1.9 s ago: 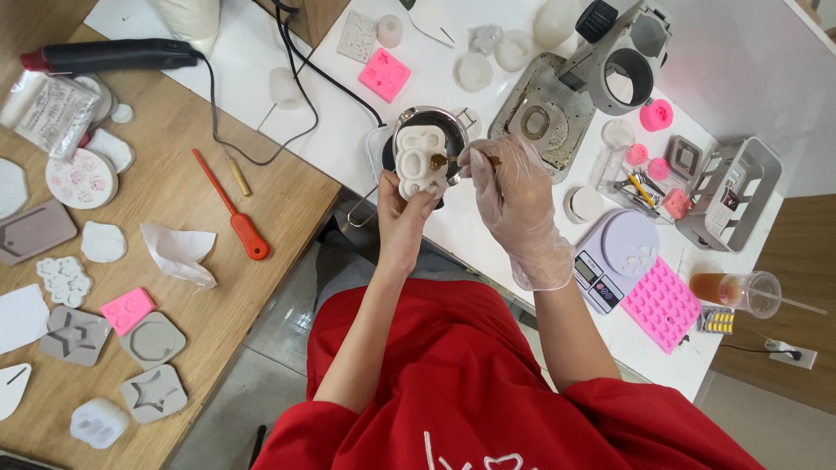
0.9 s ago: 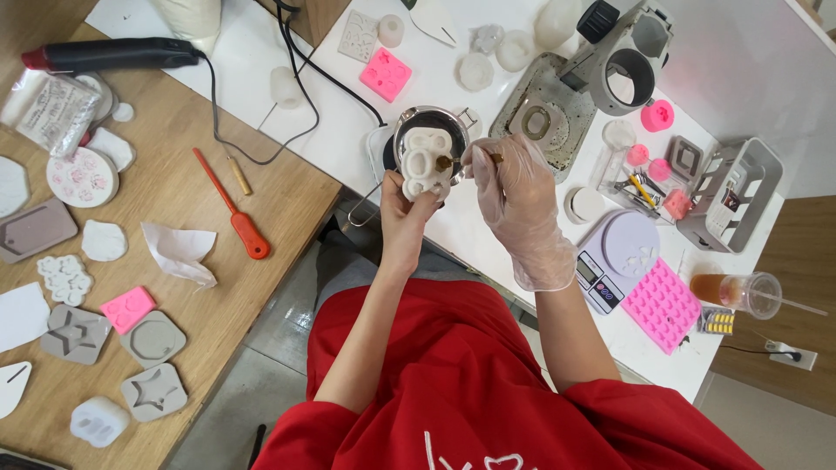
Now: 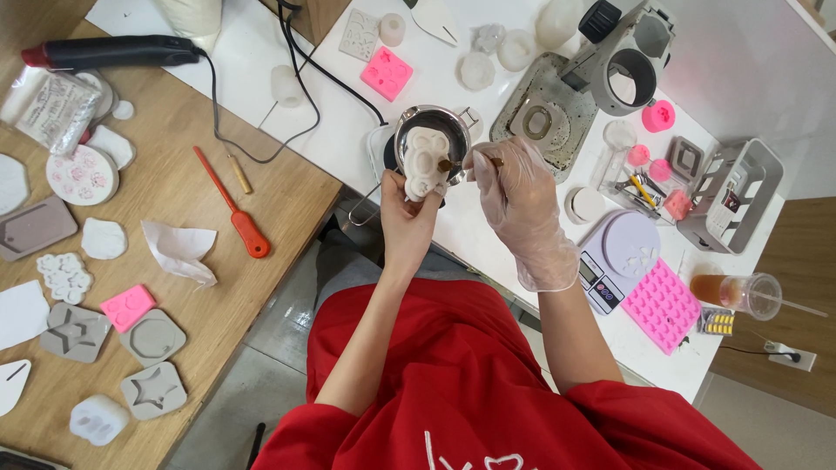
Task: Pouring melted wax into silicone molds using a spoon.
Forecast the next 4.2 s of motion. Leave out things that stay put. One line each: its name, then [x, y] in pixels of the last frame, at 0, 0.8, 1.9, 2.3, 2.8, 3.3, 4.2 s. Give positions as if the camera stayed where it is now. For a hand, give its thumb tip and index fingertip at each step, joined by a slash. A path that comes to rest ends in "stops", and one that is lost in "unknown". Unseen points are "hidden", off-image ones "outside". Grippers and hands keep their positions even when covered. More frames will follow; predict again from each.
white multi-cavity silicone mold: [425, 163] [425, 164] [357, 160] [350, 163] [355, 157] [402, 154] [423, 152]
long gold spoon: [470, 163] [489, 154] [473, 147] [466, 153] [449, 159] [489, 142] [497, 153]
left hand: [437, 189]/[415, 192] [434, 191]/[413, 193] [359, 186]/[339, 179] [353, 189]/[332, 184] [357, 184]/[329, 166] [408, 179]/[387, 158] [439, 178]/[409, 169]
right hand: [475, 151]/[465, 171] [522, 134]/[494, 154] [510, 141]/[483, 145] [490, 138]/[468, 150] [491, 146]/[471, 153] [552, 133]/[524, 140] [564, 148]/[526, 158]

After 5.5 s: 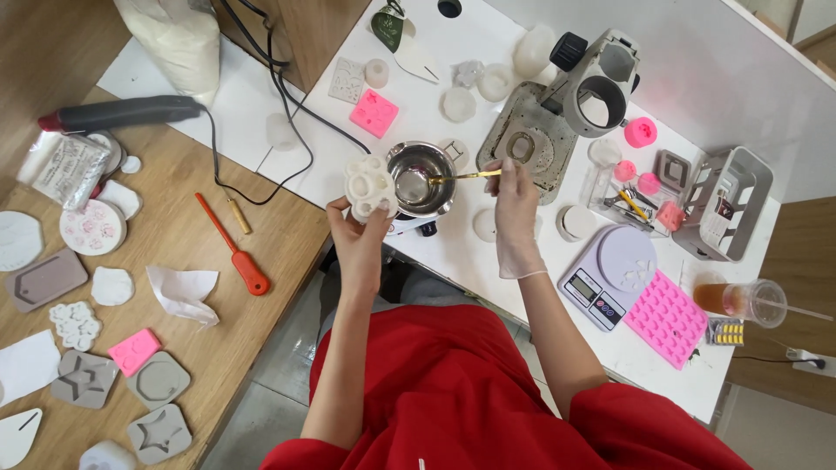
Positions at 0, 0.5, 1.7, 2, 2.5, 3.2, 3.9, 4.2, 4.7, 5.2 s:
white multi-cavity silicone mold: [370, 187] [353, 188] [398, 183] [400, 183] [402, 185] [399, 187] [335, 203] [336, 206] [350, 201] [388, 188]
long gold spoon: [470, 175] [440, 186] [461, 168] [464, 169] [459, 176] [458, 175] [459, 182] [453, 190] [443, 190] [471, 170]
left hand: [383, 209]/[356, 200] [367, 211]/[343, 201] [410, 206]/[386, 193] [412, 206]/[387, 194] [414, 205]/[391, 194] [390, 206]/[368, 194] [343, 223]/[319, 212] [344, 226]/[320, 214] [356, 222]/[334, 209] [395, 210]/[376, 195]
right hand: [509, 160]/[488, 170] [473, 169]/[457, 179] [517, 155]/[493, 166] [520, 157]/[495, 169] [506, 171]/[484, 182] [488, 176]/[469, 186] [490, 175]/[471, 182] [480, 173]/[464, 184] [482, 177]/[468, 184] [528, 157]/[505, 168]

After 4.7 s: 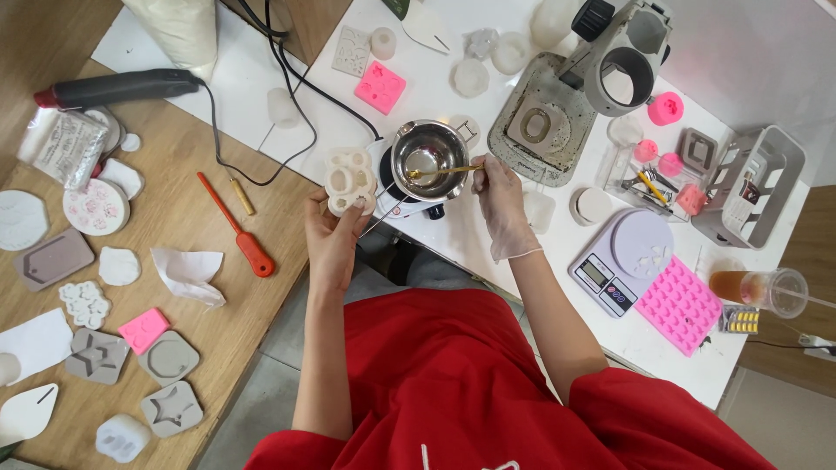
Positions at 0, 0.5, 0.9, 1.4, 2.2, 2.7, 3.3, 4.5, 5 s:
white multi-cavity silicone mold: [350, 181] [390, 168] [408, 161] [411, 161] [403, 166] [374, 170] [377, 175] [415, 165] [415, 165]
long gold spoon: [448, 170] [477, 149] [473, 154] [475, 160] [480, 150] [460, 162] [451, 173] [480, 158] [482, 164]
left hand: [357, 203]/[334, 190] [397, 191]/[378, 175] [414, 186]/[393, 168] [418, 186]/[396, 169] [411, 188]/[390, 172] [383, 195]/[360, 177] [385, 201]/[362, 184] [423, 194]/[399, 178] [421, 193]/[398, 175]
right hand: [489, 155]/[474, 162] [539, 135]/[513, 146] [535, 141]/[510, 154] [522, 160]/[501, 170] [547, 141]/[520, 149] [485, 159]/[467, 163] [506, 153]/[489, 159] [550, 139]/[523, 155] [538, 158]/[510, 171]

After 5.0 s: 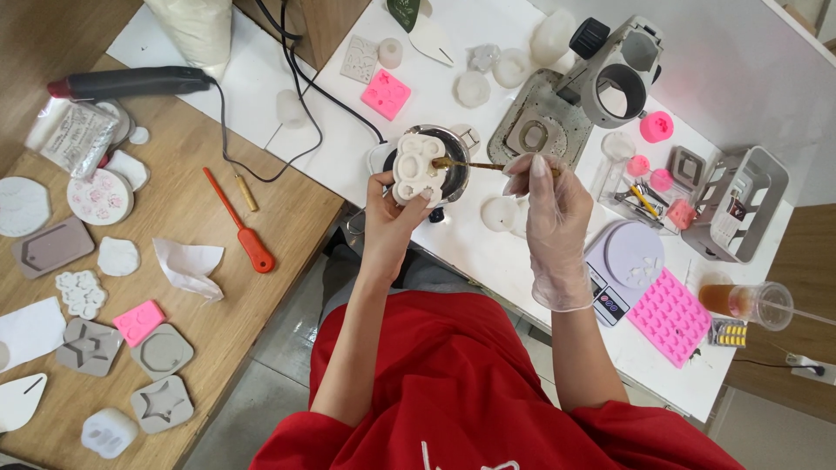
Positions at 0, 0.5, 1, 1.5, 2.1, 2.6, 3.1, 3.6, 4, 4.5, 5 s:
white multi-cavity silicone mold: [419, 168] [418, 168] [397, 175] [384, 179] [370, 182] [384, 183] [417, 181] stops
long gold spoon: [486, 166] [479, 171] [475, 163] [448, 186] [443, 179] [472, 163] [489, 157] [497, 161] [490, 167] [483, 168] [494, 148]
left hand: [425, 196]/[403, 178] [422, 195]/[401, 180] [404, 199]/[382, 182] [390, 202]/[369, 184] [377, 205]/[357, 189] [391, 206]/[370, 188] [424, 206]/[402, 188] [428, 207]/[404, 187] [427, 205]/[403, 185] stops
right hand: [539, 161]/[512, 174] [516, 176]/[501, 191] [518, 153]/[498, 158] [482, 177]/[466, 182] [481, 172]/[465, 177] [520, 161]/[502, 164] [553, 152]/[524, 162] [557, 161]/[525, 171] [537, 169]/[508, 177] [522, 180]/[501, 187] [568, 151]/[537, 154]

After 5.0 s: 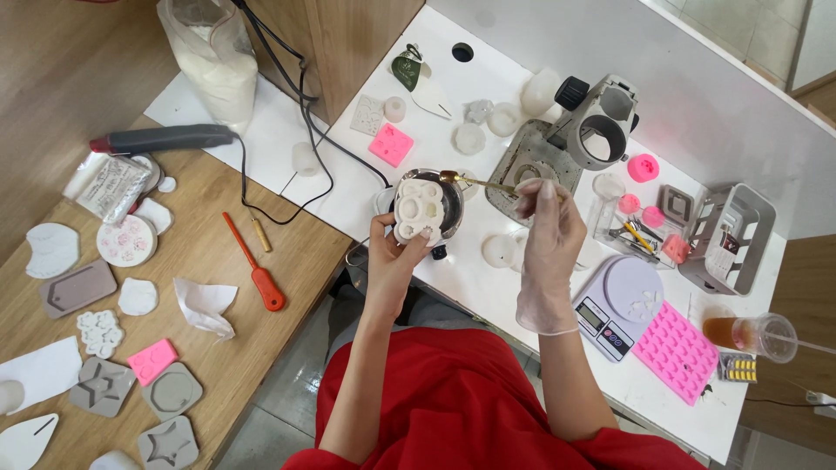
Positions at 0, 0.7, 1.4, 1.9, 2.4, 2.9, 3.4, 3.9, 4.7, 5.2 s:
white multi-cavity silicone mold: [419, 211] [369, 217] [380, 215] [404, 213] [405, 214] [406, 215] [407, 216] [382, 219] [381, 217] [399, 217]
long gold spoon: [486, 184] [452, 207] [462, 196] [464, 187] [462, 193] [452, 199] [456, 191] [453, 204] [449, 211] [465, 189]
left hand: [425, 234]/[404, 218] [375, 237]/[356, 224] [386, 235]/[367, 222] [412, 236]/[392, 219] [413, 236]/[394, 219] [412, 236]/[394, 220] [412, 236]/[393, 222] [390, 239]/[370, 225] [387, 238]/[368, 224] [408, 238]/[388, 223]
right hand: [550, 185]/[525, 189] [480, 202]/[467, 205] [505, 188]/[489, 192] [515, 179]/[495, 189] [502, 191]/[483, 201] [480, 208]/[469, 213] [506, 188]/[483, 196] [479, 199]/[464, 204] [483, 199]/[471, 205] [518, 177]/[498, 187]

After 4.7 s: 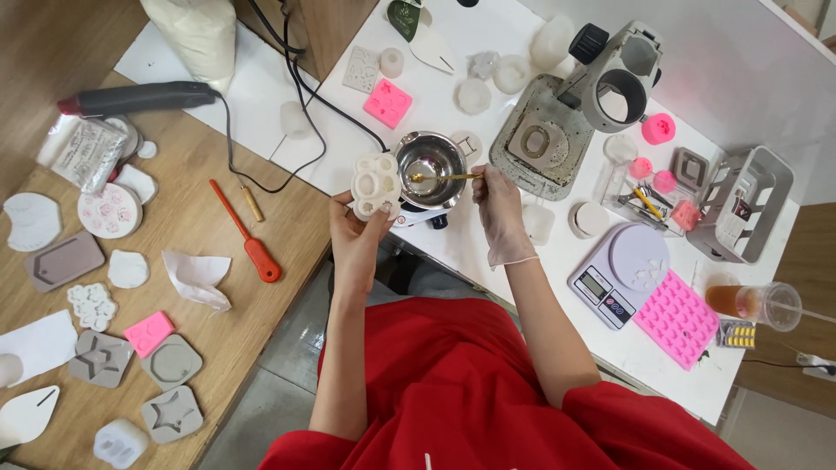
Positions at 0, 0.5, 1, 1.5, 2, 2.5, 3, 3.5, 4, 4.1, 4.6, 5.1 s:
white multi-cavity silicone mold: [376, 187] [396, 187] [404, 187] [407, 189] [397, 189] [370, 196] [372, 195] [392, 192] [398, 191] [399, 192] [399, 191] [379, 197]
long gold spoon: [449, 178] [469, 156] [466, 162] [457, 173] [471, 158] [458, 188] [444, 187] [462, 162] [454, 169] [453, 171] [447, 178] [462, 175]
left hand: [383, 210]/[362, 194] [406, 210]/[384, 193] [411, 212]/[391, 193] [411, 213]/[391, 196] [404, 212]/[383, 196] [377, 216]/[356, 201] [379, 216]/[360, 201] [399, 215]/[381, 199] [406, 216]/[386, 197] [406, 215]/[385, 197] [406, 214]/[386, 197] [385, 220]/[367, 204]
right hand: [487, 165]/[474, 171] [529, 143]/[505, 154] [515, 155]/[492, 166] [493, 179]/[478, 186] [534, 152]/[510, 162] [477, 178]/[466, 186] [483, 174]/[467, 181] [522, 151]/[497, 160] [503, 169]/[479, 180] [495, 174]/[478, 184] [481, 188]/[465, 194] [483, 171]/[473, 179]

